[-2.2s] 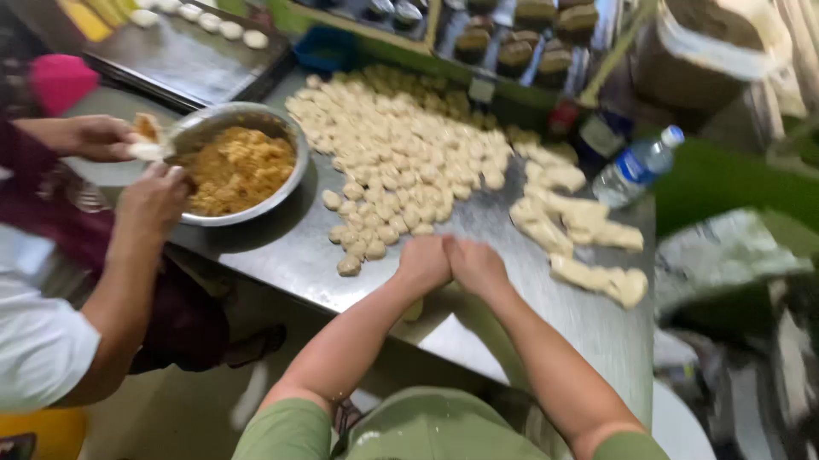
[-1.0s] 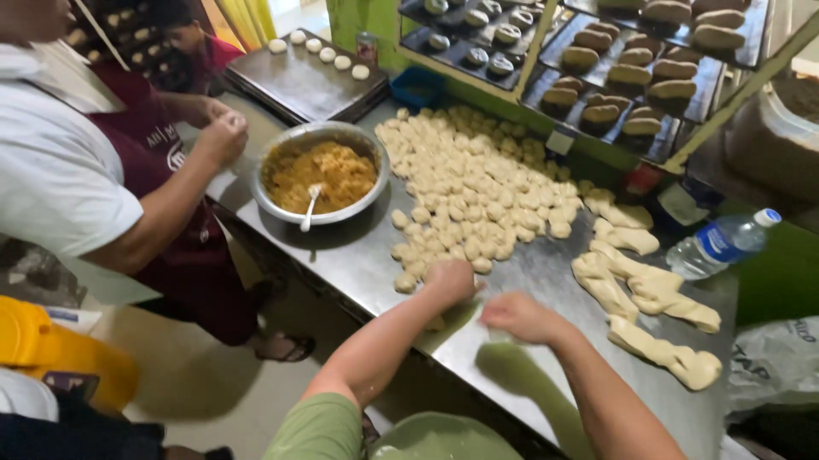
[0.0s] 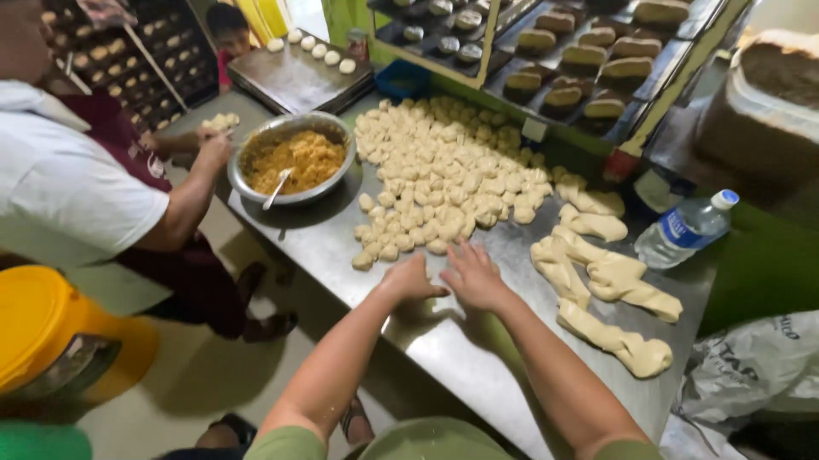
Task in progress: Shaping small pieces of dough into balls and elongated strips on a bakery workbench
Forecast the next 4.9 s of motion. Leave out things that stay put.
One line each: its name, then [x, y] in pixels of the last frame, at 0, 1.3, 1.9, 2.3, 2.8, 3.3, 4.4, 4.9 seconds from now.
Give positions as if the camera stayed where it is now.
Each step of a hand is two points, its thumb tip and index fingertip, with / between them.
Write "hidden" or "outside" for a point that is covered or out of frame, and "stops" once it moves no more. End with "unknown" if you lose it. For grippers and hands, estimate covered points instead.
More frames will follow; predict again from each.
short dough rope: [412, 294] [392, 318] [389, 311] [365, 291] [360, 275] stops
left hand: [446, 292]/[423, 265] [419, 296]/[416, 294] [410, 296]/[396, 257] [410, 273]/[410, 278] [365, 295]/[370, 256] [375, 270]/[377, 282] [367, 278]/[363, 277] [365, 294]/[369, 280]
right hand: [442, 273]/[447, 249] [403, 273]/[408, 265] [395, 281]/[394, 279] [391, 248]/[398, 269] [358, 269]/[363, 263] [355, 260]/[371, 279] [332, 330]/[342, 335] [373, 280]/[367, 265]

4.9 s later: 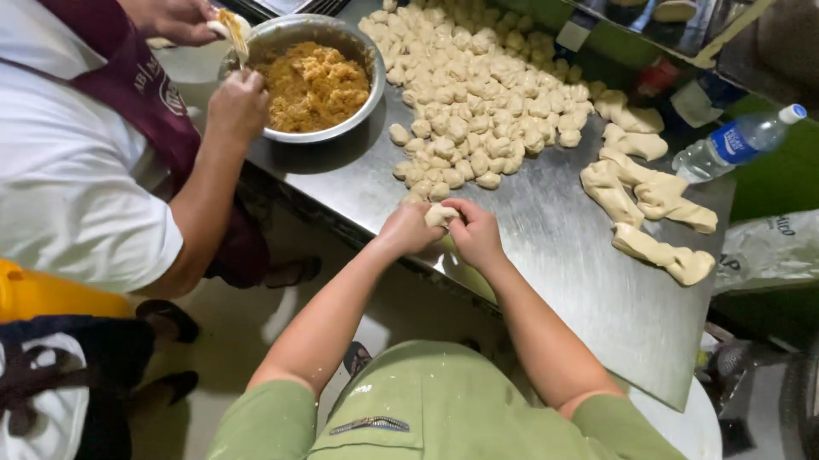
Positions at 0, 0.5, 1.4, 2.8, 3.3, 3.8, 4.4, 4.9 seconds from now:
short dough rope: [439, 215] [439, 244] [401, 284] hidden hidden hidden hidden hidden
twisted dough strip: [663, 254] [663, 254] [663, 254] [551, 292] [554, 260] [549, 280] [542, 283] [555, 280]
left hand: [443, 233]/[437, 217] [440, 218]/[427, 222] [428, 285]/[392, 278] [570, 305]/[578, 283] [551, 240]/[549, 226] [519, 321]/[501, 301] [592, 327]/[590, 319] [643, 312]/[650, 259]
right hand: [450, 218]/[442, 201] [477, 289]/[460, 288] [646, 270]/[699, 265] [576, 326]/[595, 296] [625, 246]/[658, 226] [626, 327]/[638, 308] [632, 293]/[624, 293] [646, 308]/[636, 303]

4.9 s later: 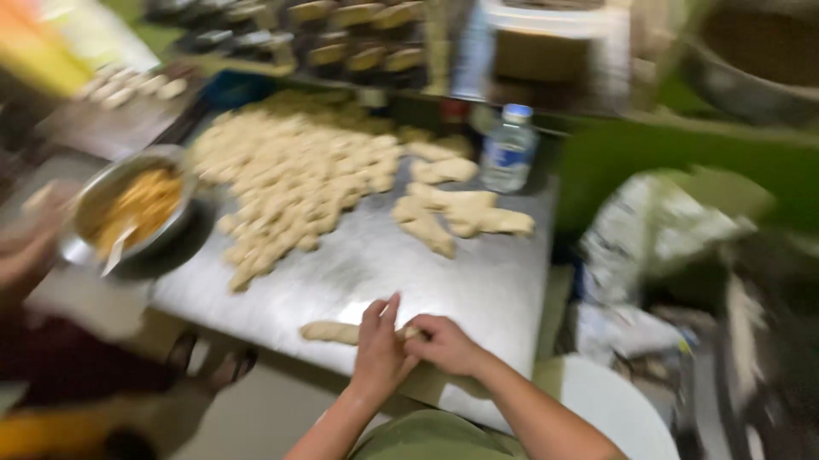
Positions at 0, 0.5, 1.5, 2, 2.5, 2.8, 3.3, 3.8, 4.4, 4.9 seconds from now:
twisted dough strip: [352, 333] [341, 321] [347, 319] [327, 313] [328, 322] [324, 312] [323, 318] [308, 302] [295, 304] [295, 301]
left hand: [418, 348]/[395, 295] [383, 259]/[383, 254] [354, 260]/[357, 254] [341, 265]/[317, 238] [343, 252]/[343, 265] [324, 273]/[306, 251] [325, 267]/[324, 269] [314, 273]/[313, 250] [290, 256]/[283, 251] [293, 293]/[295, 276]
right hand: [410, 345]/[403, 342] [363, 248]/[365, 224] [319, 232]/[328, 214] [312, 238]/[312, 211] [299, 250]/[329, 261] [292, 260]/[300, 233] [272, 252]/[308, 267] [283, 255]/[280, 253] [258, 262]/[288, 254] [274, 274]/[266, 268]

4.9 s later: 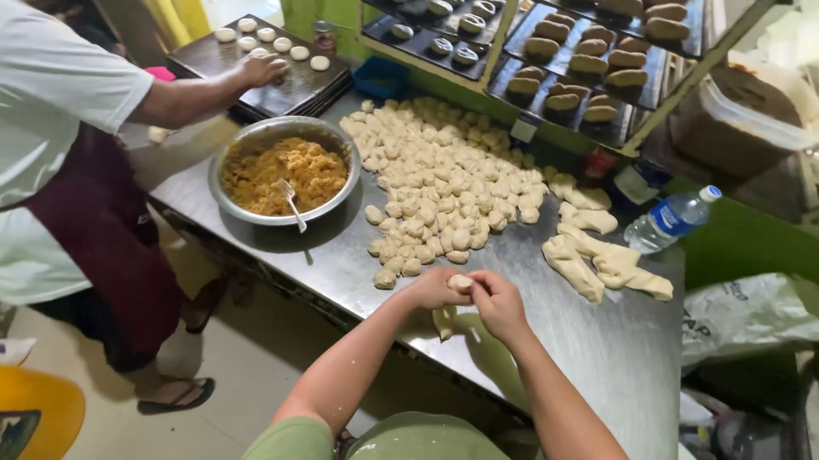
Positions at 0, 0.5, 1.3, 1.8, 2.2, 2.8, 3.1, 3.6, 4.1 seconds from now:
twisted dough strip: [445, 310] [430, 311] [417, 302] [374, 275] [389, 275] [392, 257] [396, 270] [367, 254] hidden
left hand: [476, 305]/[469, 287] [436, 281]/[426, 284] [417, 275]/[412, 283] [377, 286]/[366, 239] [395, 267]/[387, 268] [405, 276]/[390, 237] [397, 263]/[393, 261] [378, 268]/[365, 228] [380, 272]/[374, 274]
right hand: [473, 283]/[465, 275] [466, 290]/[457, 303] [408, 265]/[408, 272] [374, 261]/[377, 255] [373, 240]/[377, 253] [396, 253]/[383, 240] [389, 239]/[392, 254] [391, 221]/[392, 204] [360, 257]/[367, 271]

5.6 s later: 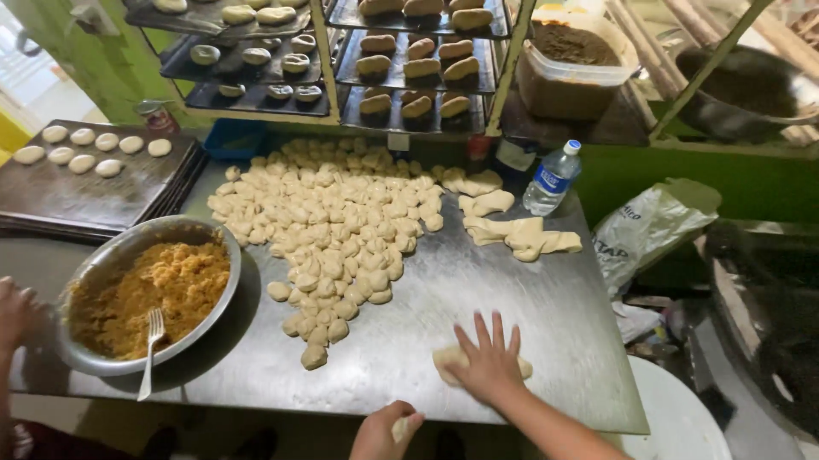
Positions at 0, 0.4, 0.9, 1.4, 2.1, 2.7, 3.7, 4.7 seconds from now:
thick folded dough strip: [481, 367] [474, 384] [476, 341] [473, 323] [441, 372] [404, 384] [387, 379] [315, 395]
left hand: [420, 417]/[414, 419] [490, 439]/[485, 384] [470, 328]/[455, 303] [437, 301]/[412, 277] [498, 376]/[478, 317] [374, 316]/[374, 318] [358, 324]/[352, 327] [302, 354]/[301, 357]
right hand: [442, 361]/[456, 325] [443, 411]/[442, 376] [485, 333]/[484, 309] [485, 288]/[492, 254] [485, 349]/[471, 343] [357, 329]/[372, 322] [353, 322]/[363, 327] [315, 395]/[324, 391]

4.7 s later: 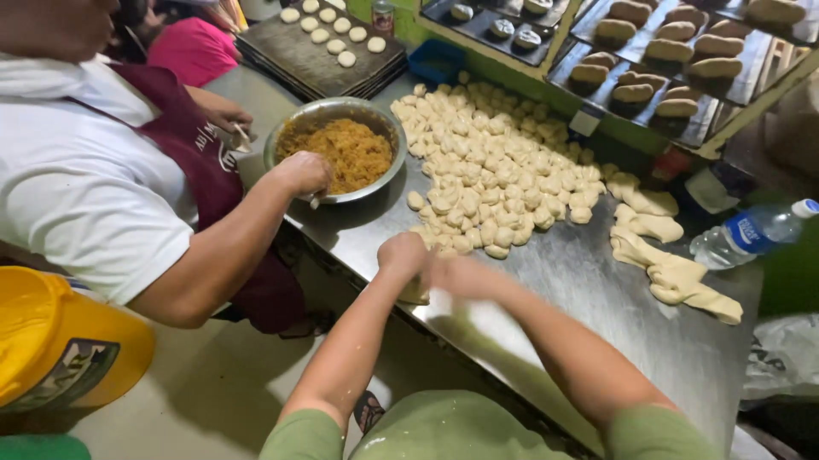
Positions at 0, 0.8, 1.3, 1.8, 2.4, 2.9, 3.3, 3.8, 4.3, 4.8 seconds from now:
thick folded dough strip: [413, 291] [422, 287] [423, 263] [423, 254] [408, 268] [408, 249] [414, 252] [431, 246] [424, 251] [425, 218]
left hand: [421, 254]/[416, 256] [430, 254]/[422, 257] [431, 276]/[431, 268] [440, 248]/[412, 235] [420, 265]/[400, 256] [418, 249]/[413, 200] [432, 242]/[425, 241] [450, 236]/[437, 189] [431, 211]/[427, 225] [430, 221]/[423, 187]
right hand: [424, 285]/[427, 290] [457, 297]/[453, 308] [436, 252]/[420, 244] [425, 230]/[439, 190] [419, 231]/[423, 257] [427, 223]/[426, 221] [407, 207]/[425, 234] [460, 194]/[459, 195] [424, 196]/[437, 218] [426, 209]/[424, 199]

